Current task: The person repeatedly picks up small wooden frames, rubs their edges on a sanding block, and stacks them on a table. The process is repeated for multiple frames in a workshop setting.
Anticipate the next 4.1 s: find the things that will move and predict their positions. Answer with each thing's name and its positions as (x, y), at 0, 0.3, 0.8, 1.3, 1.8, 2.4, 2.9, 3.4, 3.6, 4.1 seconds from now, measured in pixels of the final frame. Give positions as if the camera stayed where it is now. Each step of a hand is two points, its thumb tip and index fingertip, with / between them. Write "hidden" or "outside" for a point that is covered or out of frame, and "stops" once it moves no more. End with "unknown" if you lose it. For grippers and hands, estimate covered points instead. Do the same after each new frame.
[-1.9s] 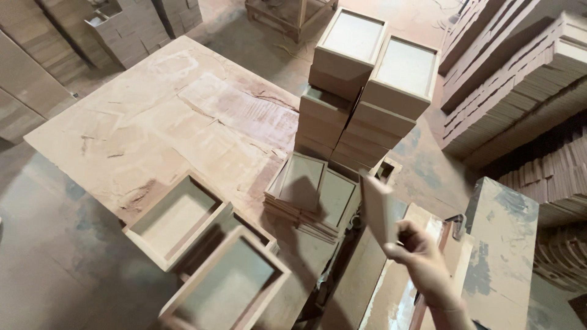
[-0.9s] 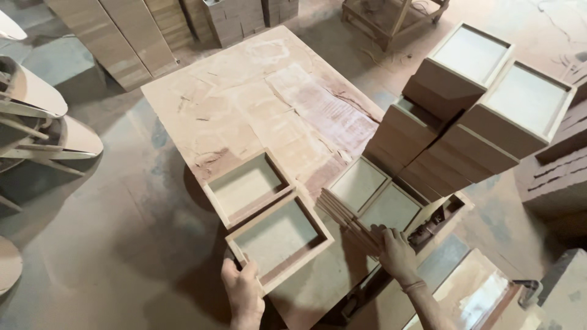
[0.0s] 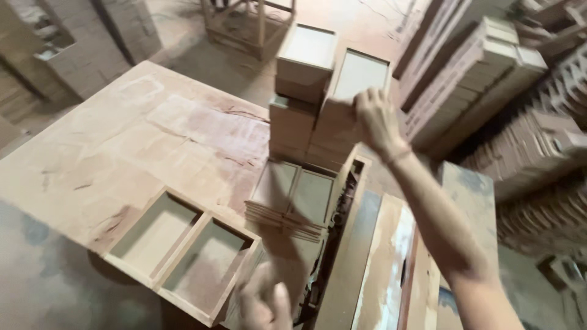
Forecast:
small wooden box: (360, 84) (353, 247) outside (408, 287) (421, 224) outside (415, 299) (420, 249) (427, 226) outside
left hand: (277, 285)/(258, 262) (316, 258)/(331, 253) outside (407, 305)/(398, 298) (424, 238)/(417, 235) outside (417, 323)/(413, 312) (421, 267)/(414, 263) (428, 241)/(419, 239) outside
right hand: (358, 106)/(360, 101) (359, 293)/(364, 291) outside (404, 310)/(425, 291) (411, 239)/(435, 223) outside (401, 325)/(441, 300) (410, 271)/(446, 248) (415, 242)/(453, 230) outside

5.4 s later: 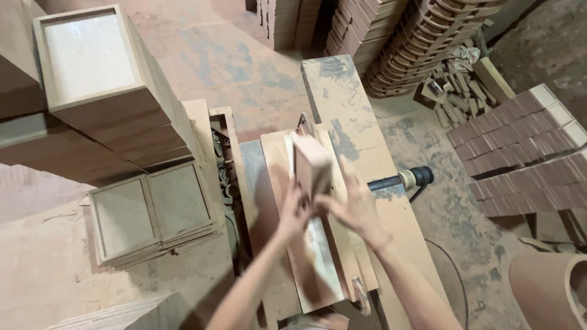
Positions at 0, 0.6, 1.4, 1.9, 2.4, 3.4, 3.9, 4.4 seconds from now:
small wooden box: (311, 167) (334, 249) (305, 148) (268, 191) outside outside outside outside
thin framed wooden lid: hidden hidden hidden (287, 176) (141, 200) (120, 215) stops
small wooden box: (16, 50) (16, 50) (16, 50) (16, 50) (16, 50) outside (136, 230) (321, 274)
left hand: (317, 204)/(311, 190) (345, 275)/(329, 246) (310, 156)/(298, 149) (270, 205)/(264, 194) outside outside outside/(150, 302) (322, 283)/(320, 276)
right hand: (322, 199)/(344, 162) (354, 283)/(351, 249) (317, 169)/(318, 139) (300, 194)/(300, 185) (174, 231)/(162, 224) outside (186, 271)/(174, 277) (321, 322)/(343, 272)

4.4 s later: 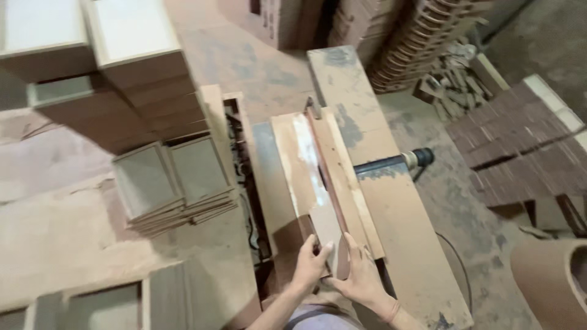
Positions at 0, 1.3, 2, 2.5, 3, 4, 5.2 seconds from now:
small wooden box: (328, 240) (311, 125) (346, 228) (325, 167) (315, 123) (330, 189) (344, 229)
left hand: (330, 245)/(328, 240) (312, 141)/(311, 136) (352, 249)/(337, 229) (332, 183)/(321, 173) (318, 133)/(311, 128) (335, 208)/(323, 190) (334, 245)/(329, 231)
right hand: (330, 278)/(349, 233) (313, 141)/(332, 107) (351, 259)/(366, 216) (330, 185)/(337, 148) (311, 140)/(336, 111) (351, 223)/(345, 204) (345, 256)/(362, 218)

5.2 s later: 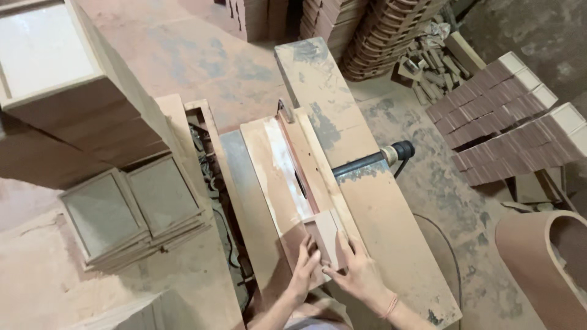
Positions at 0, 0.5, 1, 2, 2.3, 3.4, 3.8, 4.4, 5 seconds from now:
small wooden box: (325, 240) (307, 186) (283, 132) outside outside outside outside stops
small wooden box: (46, 55) (46, 55) (46, 55) (46, 55) (46, 55) (46, 55) (46, 55) (189, 201) (323, 246)
left hand: (317, 255)/(312, 238) (315, 201)/(300, 185) (288, 131)/(280, 125) outside outside outside outside (175, 283)/(185, 247) (335, 264)/(327, 260)
right hand: (327, 270)/(342, 229) (326, 214)/(317, 179) (292, 152)/(295, 117) (189, 216)/(169, 220) (182, 212)/(168, 214) outside (105, 94)/(62, 71) (236, 238)/(244, 231) (329, 284)/(343, 246)

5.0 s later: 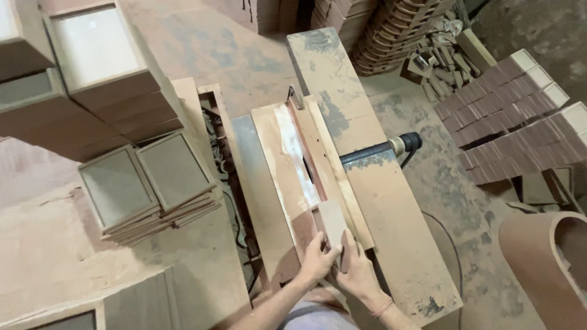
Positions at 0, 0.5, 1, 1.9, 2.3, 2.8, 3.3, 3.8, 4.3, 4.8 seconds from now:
small wooden box: (329, 226) (312, 165) (287, 104) (325, 197) (303, 142) (314, 178) (329, 220) (302, 143) (306, 134) (331, 214)
left hand: (340, 245)/(332, 242) (319, 187)/(310, 188) (297, 118)/(290, 120) (334, 214)/(321, 199) (311, 155)/(299, 148) (296, 178)/(314, 179) (338, 236)/(326, 220) (310, 160)/(303, 156) (311, 174)/(305, 157) (338, 232)/(318, 208)
right hand: (333, 265)/(349, 229) (316, 204)/(327, 169) (286, 136)/(300, 100) (326, 226)/(338, 181) (304, 169)/(316, 126) (314, 220)/(337, 189) (349, 257)/(348, 236) (321, 177)/(315, 160) (314, 163)/(334, 119) (350, 246)/(345, 208)

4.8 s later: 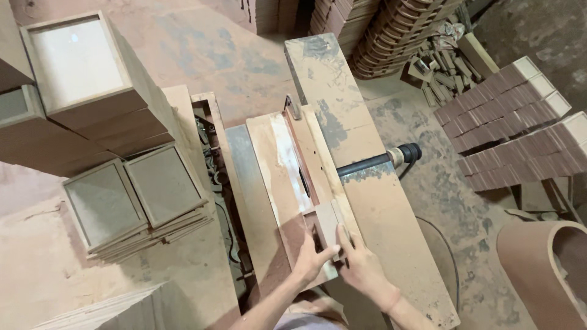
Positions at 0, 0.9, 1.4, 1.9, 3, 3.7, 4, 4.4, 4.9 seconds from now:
small wooden box: (327, 231) (289, 126) (192, 201) outside outside outside outside stops
thin framed wooden lid: hidden hidden (264, 127) (106, 191) (95, 203) stops
small wooden box: outside outside outside outside outside outside outside outside (202, 266)
left hand: (334, 249)/(313, 222) (298, 133)/(291, 131) (193, 230)/(165, 200) outside outside outside outside outside (179, 286)/(205, 258)
right hand: (345, 264)/(342, 225) (298, 146)/(303, 122) (288, 159)/(282, 148) (146, 215)/(128, 211) (167, 166)/(171, 164) (160, 175)/(172, 176) (105, 154)/(104, 115) (3, 56)/outside (258, 272)/(247, 266)

